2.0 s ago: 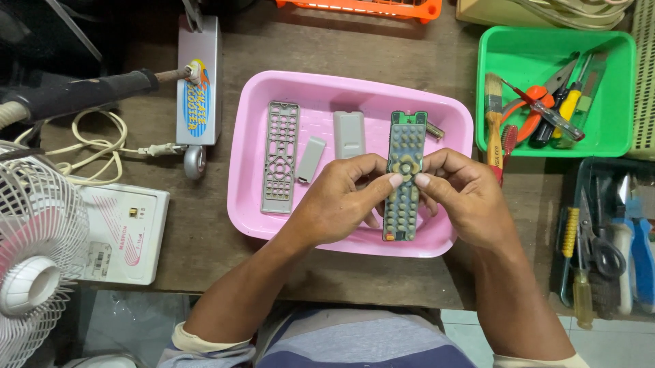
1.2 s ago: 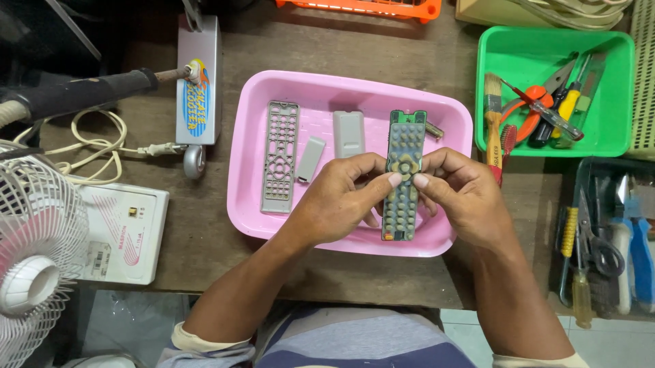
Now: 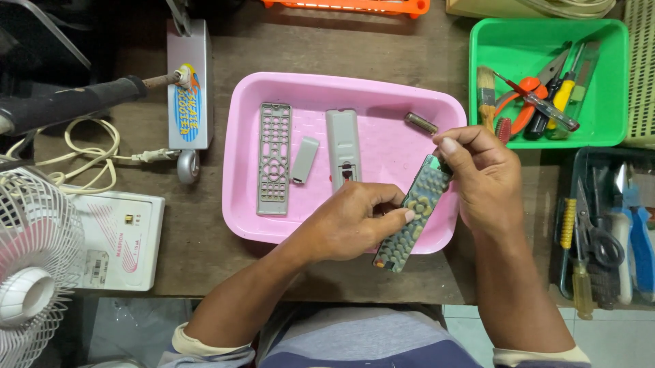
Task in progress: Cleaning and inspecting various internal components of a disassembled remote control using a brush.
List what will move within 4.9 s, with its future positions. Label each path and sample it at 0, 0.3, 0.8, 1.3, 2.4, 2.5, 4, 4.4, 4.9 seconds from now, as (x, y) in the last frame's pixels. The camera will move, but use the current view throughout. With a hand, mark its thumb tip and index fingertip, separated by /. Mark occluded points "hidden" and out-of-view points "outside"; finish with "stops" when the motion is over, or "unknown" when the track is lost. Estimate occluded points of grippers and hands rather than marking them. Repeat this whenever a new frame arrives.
green circuit board: (412, 213) (411, 212) (409, 193) (389, 158) (409, 145) (408, 146) (401, 150) (400, 151) (391, 152)
translucent rubber keypad: (410, 217) (409, 217) (408, 198) (389, 164) (408, 152) (408, 151) (400, 155) (400, 157) (391, 157)
left hand: (403, 214)/(406, 220) (403, 213)/(405, 220) (399, 198)/(405, 202) (381, 164)/(391, 163) (274, 151)/(263, 132) (279, 157)/(266, 139) (356, 181)/(351, 162) (391, 208)/(389, 168) (387, 209)/(386, 171)
right hand: (443, 143)/(442, 136) (443, 140)/(444, 134) (475, 127)/(467, 123) (415, 170)/(394, 151) (422, 166)/(414, 144) (422, 163)/(414, 142) (412, 168)/(403, 146) (410, 168)/(402, 145) (397, 191)/(392, 144)

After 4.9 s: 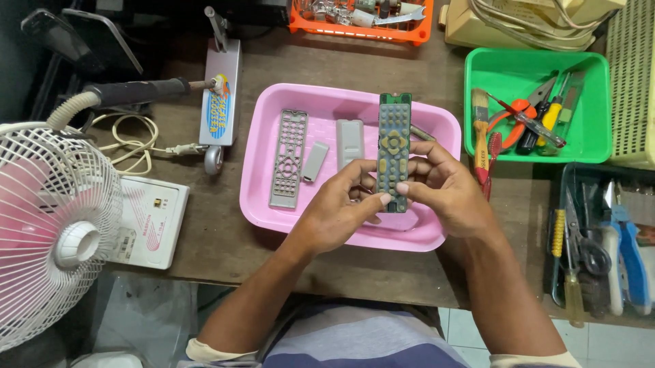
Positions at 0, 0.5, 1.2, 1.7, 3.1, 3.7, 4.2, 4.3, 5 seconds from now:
left hand: (387, 201)/(388, 169) (384, 209)/(388, 171) (385, 191)/(393, 186) (384, 189)/(391, 187) (373, 205)/(381, 196) (375, 208)/(374, 207) (374, 207)/(376, 207) stops
right hand: (397, 187)/(394, 147) (411, 175)/(400, 147) (406, 178)/(391, 152) (405, 178)/(390, 154) (403, 180)/(390, 154) (396, 182)/(390, 145) stops

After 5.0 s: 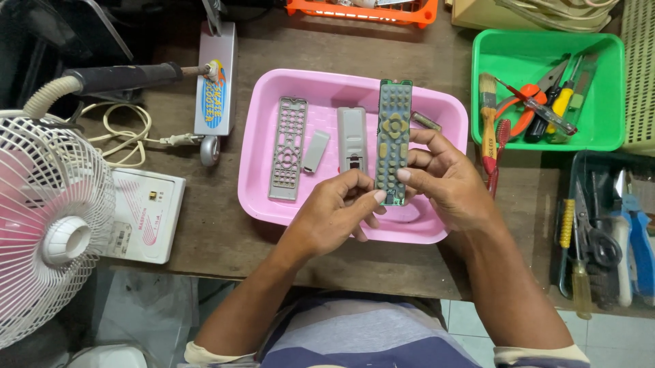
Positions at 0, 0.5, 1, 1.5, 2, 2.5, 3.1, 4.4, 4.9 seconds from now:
green circuit board: (393, 142) (395, 146) (394, 146) (396, 147) (393, 151) (388, 157) (389, 153) (388, 156) (384, 150)
translucent rubber keypad: (393, 143) (395, 148) (394, 148) (396, 149) (393, 153) (388, 158) (389, 155) (388, 158) (384, 151)
left hand: (381, 194)/(381, 196) (377, 199)/(377, 201) (372, 194)/(378, 200) (376, 200)/(377, 202) (374, 161)/(371, 159) (377, 154)/(379, 156) (297, 127)/(292, 146) (382, 164)/(385, 154) (379, 158)/(380, 150)
right hand: (400, 173)/(398, 135) (399, 170)/(397, 142) (399, 171)/(399, 145) (400, 173)/(400, 146) (397, 175)/(397, 148) (393, 180)/(389, 151) (395, 175)/(393, 150) (398, 166)/(394, 152) (399, 161)/(400, 136)

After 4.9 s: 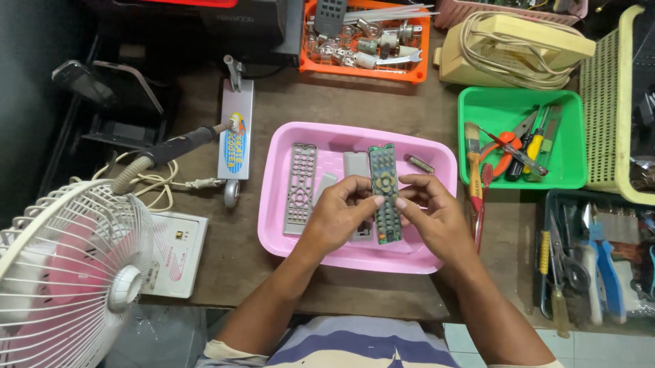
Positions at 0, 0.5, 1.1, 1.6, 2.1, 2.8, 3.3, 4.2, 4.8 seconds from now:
green circuit board: (385, 193) (392, 197) (386, 203) (385, 207) (388, 213) (383, 216) (346, 187) (308, 161) (308, 161)
translucent rubber keypad: (385, 194) (393, 198) (386, 204) (386, 208) (389, 213) (388, 216) (392, 214) (398, 209) (387, 205)
left hand: (381, 202)/(382, 193) (386, 204)/(388, 196) (380, 204)/(385, 199) (379, 208)/(384, 202) (382, 212)/(387, 206) (382, 218)/(384, 211) (341, 190)/(344, 182) (388, 215)/(393, 209) (382, 212)/(382, 211)
right hand: (397, 202)/(398, 180) (388, 224)/(407, 192) (400, 217)/(402, 195) (395, 218)/(397, 206) (406, 213)/(401, 217) (388, 234)/(403, 209) (404, 226)/(406, 209) (410, 221)/(411, 200) (403, 221)/(402, 220)

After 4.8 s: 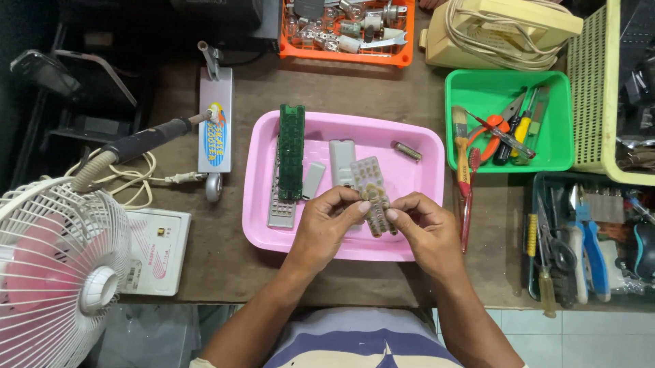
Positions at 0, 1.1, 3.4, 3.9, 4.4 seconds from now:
translucent rubber keypad: (375, 196) (370, 195) (363, 222) (364, 224) (369, 224)
right hand: (391, 212)/(390, 211) (429, 203)/(426, 217) unknown

